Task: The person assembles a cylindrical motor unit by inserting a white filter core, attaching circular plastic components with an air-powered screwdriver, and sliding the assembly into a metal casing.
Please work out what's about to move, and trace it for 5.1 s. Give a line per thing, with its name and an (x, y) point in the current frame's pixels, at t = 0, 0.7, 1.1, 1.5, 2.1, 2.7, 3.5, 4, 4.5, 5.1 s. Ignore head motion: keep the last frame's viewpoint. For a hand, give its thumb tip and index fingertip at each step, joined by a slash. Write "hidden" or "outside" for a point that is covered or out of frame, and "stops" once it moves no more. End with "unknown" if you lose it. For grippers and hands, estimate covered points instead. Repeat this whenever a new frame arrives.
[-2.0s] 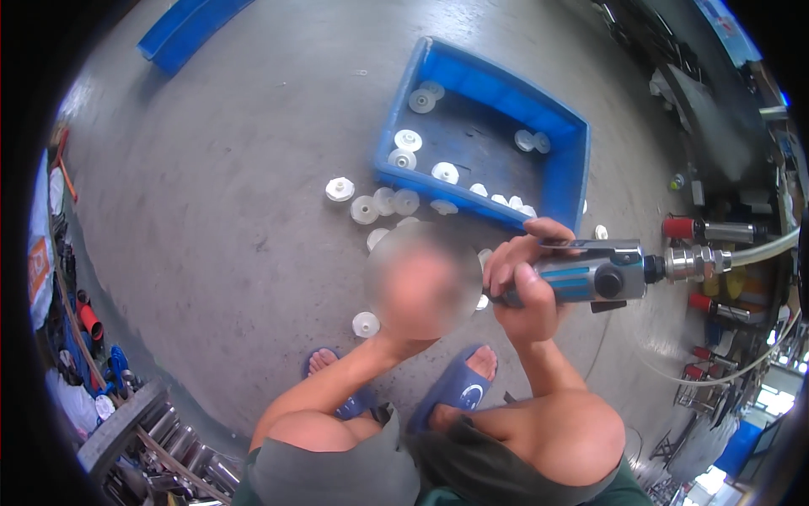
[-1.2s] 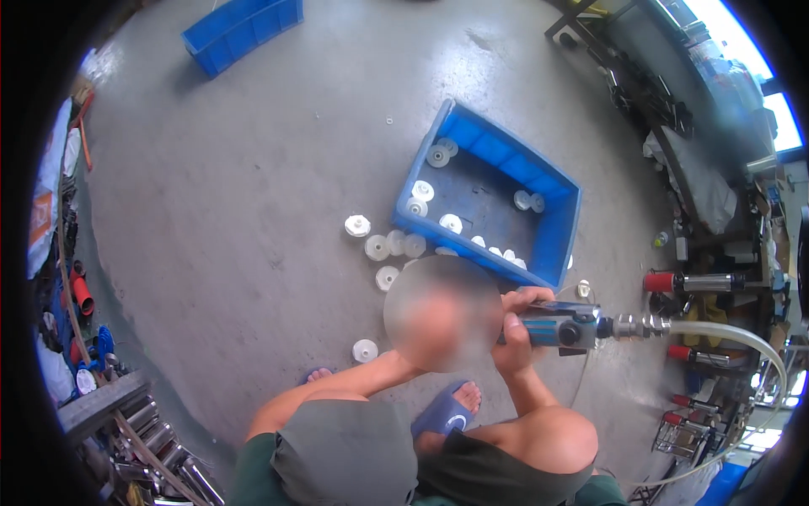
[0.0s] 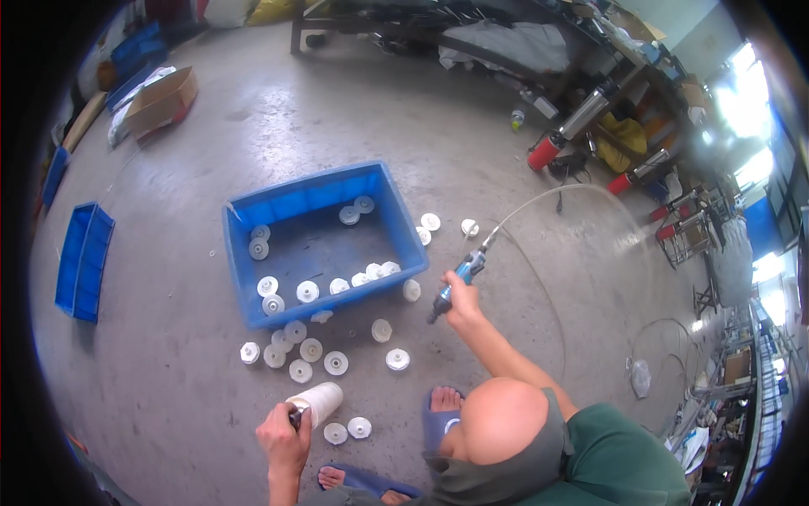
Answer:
white cylindrical filter core: (316, 404) hidden hidden hidden hidden (698, 59) (722, 62) (710, 104) (659, 168) (620, 195)
thick white plastic end ring: hidden hidden hidden (657, 45) (657, 45) (654, 42) (718, 55) (709, 103) (649, 163) (607, 190)
flat white disc: hidden hidden hidden hidden (662, 46) (662, 46) (662, 46) (655, 45) (698, 101) (663, 149)

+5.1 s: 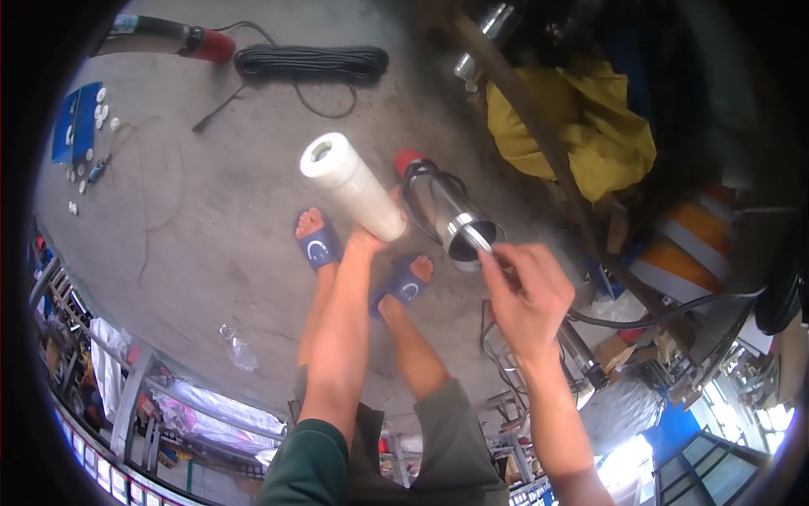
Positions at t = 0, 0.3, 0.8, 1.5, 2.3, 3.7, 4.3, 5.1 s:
white cylindrical filter core: (355, 188) (329, 179) (315, 167) (270, 156) (516, 294) (506, 285) (459, 237) (444, 233)
thick white plastic end ring: (326, 158) (290, 150) (280, 130) (248, 113) (569, 351) (543, 333) (463, 240) (444, 233)
left hand: (369, 186)/(400, 184) (393, 200)/(395, 190) (381, 196)/(388, 185) (336, 204)/(340, 189) (391, 208)/(395, 199) (397, 246)/(386, 230) (408, 267)/(395, 235) (454, 258)/(450, 228)
right hand: (486, 258)/(497, 251) (488, 254)/(507, 240) (658, 503)/(662, 492) outside (552, 386)/(612, 351) (531, 379)/(588, 340) (590, 356)/(670, 294) unknown

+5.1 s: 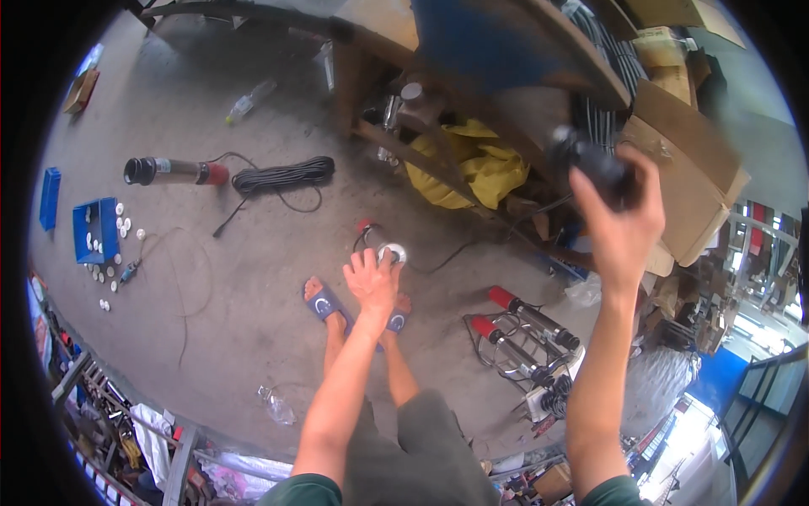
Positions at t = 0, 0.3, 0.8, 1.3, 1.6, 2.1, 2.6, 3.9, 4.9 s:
white cylindrical filter core: (393, 256) (396, 253) (394, 256) (391, 251) (390, 251) (381, 260) (365, 211) hidden hidden
steel motor casing with red base: (378, 240) (378, 240) (378, 240) (378, 240) (378, 240) (378, 240) (382, 219) hidden hidden
thick white plastic end ring: (393, 256) (397, 253) (395, 256) (391, 251) (390, 251) (381, 260) (364, 210) hidden hidden
black threaded end cap: (597, 168) (508, 313) (457, 317) (455, 308) (459, 311) (459, 313) (481, 332) hidden hidden
left hand: (399, 266)/(390, 250) (399, 266)/(394, 249) (390, 268)/(403, 252) (398, 261)/(386, 250) (393, 264)/(385, 249) (363, 274)/(357, 258) (382, 221)/(369, 214) outside unknown
right hand: (578, 178)/(613, 152) (496, 329)/(525, 299) (448, 330)/(471, 305) (447, 317)/(469, 297) (450, 321)/(471, 301) (447, 326)/(469, 305) (501, 345)/(474, 323) unknown

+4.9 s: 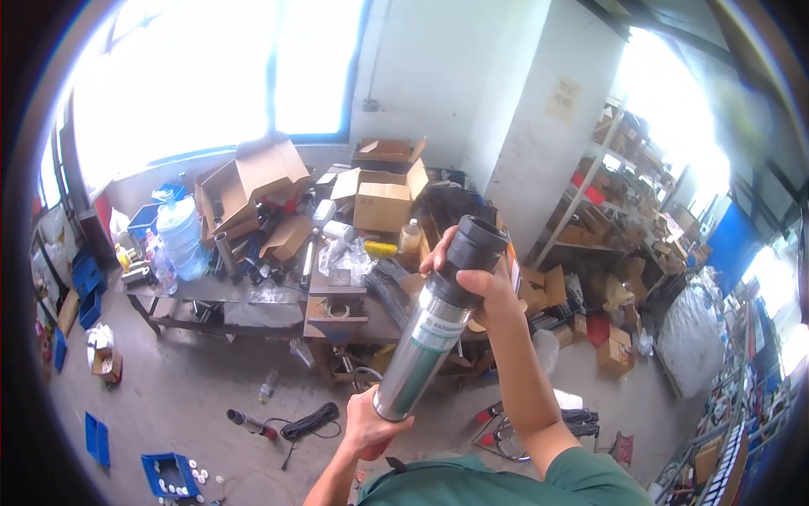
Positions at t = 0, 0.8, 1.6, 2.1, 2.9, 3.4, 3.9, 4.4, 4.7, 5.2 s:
steel motor casing with red base: (415, 357) (375, 378) (385, 366) (443, 374) (412, 264) (319, 212) (308, 212) (330, 234) (327, 238) (329, 244)
black threaded end cap: (468, 261) (395, 249) (399, 258) (473, 299) (434, 364) (374, 301) (352, 261) (360, 285) stops
left hand: (411, 418)/(396, 398) (395, 434)/(381, 415) (396, 421)/(390, 412) (389, 454)/(395, 440) (348, 280)/(356, 265) (327, 192)/(314, 172) (325, 212)/(315, 186) (339, 230)/(330, 217) (335, 227)/(313, 216) (337, 250)/(322, 236)
right hand: (462, 276)/(446, 237) (368, 242)/(361, 202) (417, 256)/(391, 238) (476, 270)/(460, 255) (440, 351)/(440, 330) (351, 307)/(344, 285) (358, 340)/(349, 369) (433, 331)/(444, 331) (463, 358)/(474, 358) (474, 351)/(476, 366)

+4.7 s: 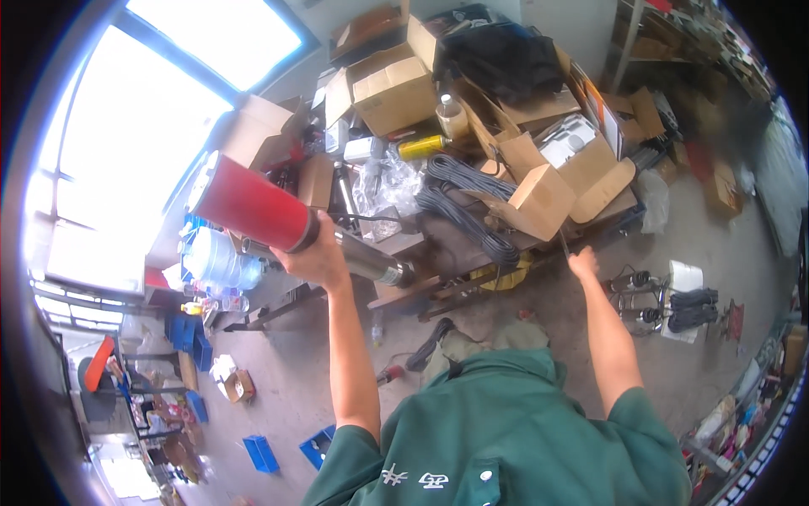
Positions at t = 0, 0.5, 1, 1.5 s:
steel motor casing with red base: (319, 235) (322, 252) (320, 256) (315, 265)
long metal rod: (565, 245) (585, 240) (523, 182) (409, 143)
left hand: (321, 211)/(284, 217) (344, 236)/(315, 230) (255, 174)/(183, 202) (240, 181)/(217, 194)
right hand: (574, 253)/(587, 247) (587, 248)/(591, 263) (615, 201)/(629, 207) (457, 75)/(472, 69)

